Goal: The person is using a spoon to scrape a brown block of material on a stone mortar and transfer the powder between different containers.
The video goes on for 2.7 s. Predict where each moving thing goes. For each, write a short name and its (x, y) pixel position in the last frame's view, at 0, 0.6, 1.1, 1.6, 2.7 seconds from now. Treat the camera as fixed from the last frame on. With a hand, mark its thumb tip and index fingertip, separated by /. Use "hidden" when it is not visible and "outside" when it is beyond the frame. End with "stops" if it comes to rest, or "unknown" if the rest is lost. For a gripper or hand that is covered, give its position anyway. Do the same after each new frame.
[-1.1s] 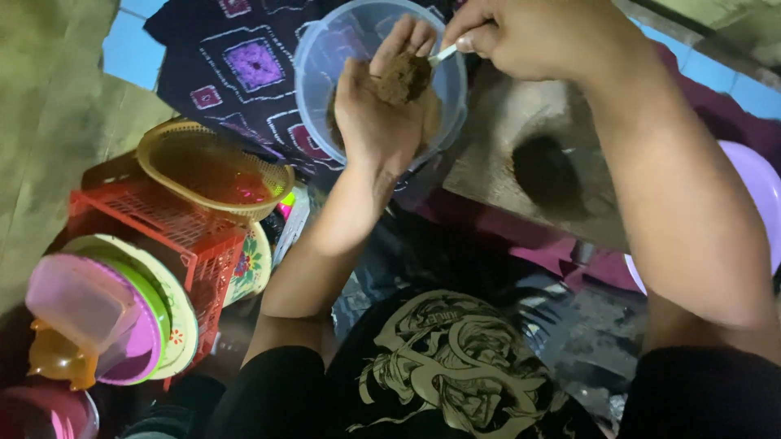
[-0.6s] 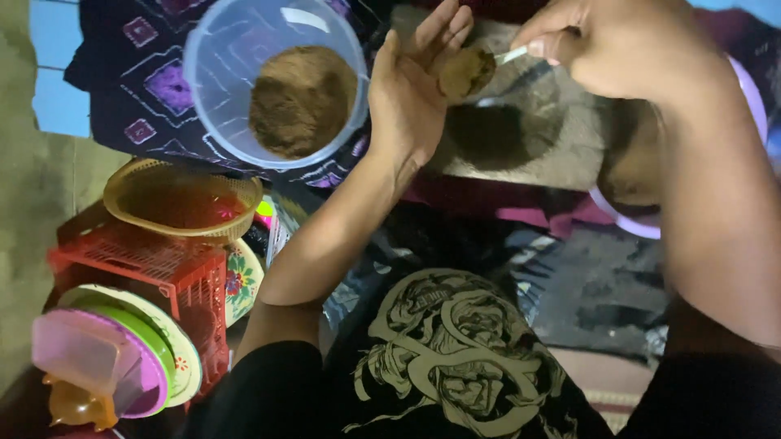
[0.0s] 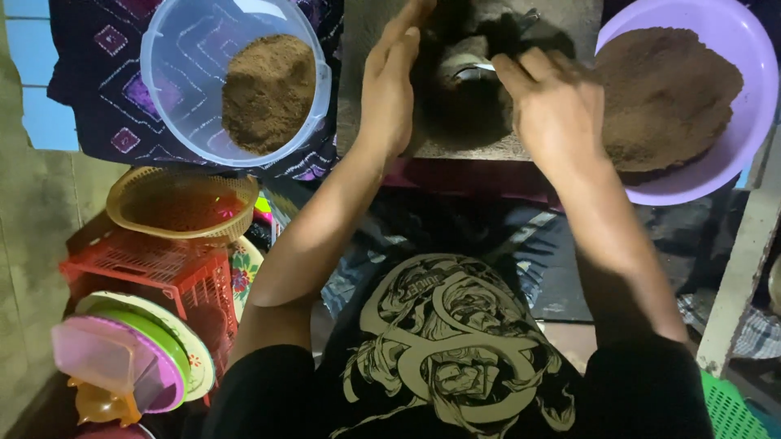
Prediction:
white plastic spoon: (481, 67) (491, 57) (336, 30) (274, 71) (248, 80)
translucent blue plastic bowl: (234, 76) (234, 76) (234, 76) (236, 84) (160, 90)
left hand: (412, 38)/outside (406, 31)/outside (197, 43)/(209, 24) (152, 84)/(146, 63) (21, 100)/(70, 96)
right hand: (527, 87)/(500, 57) (550, 79)/(515, 59) (392, 20)/(367, 21) (304, 55)/(308, 62) (253, 49)/(270, 62)

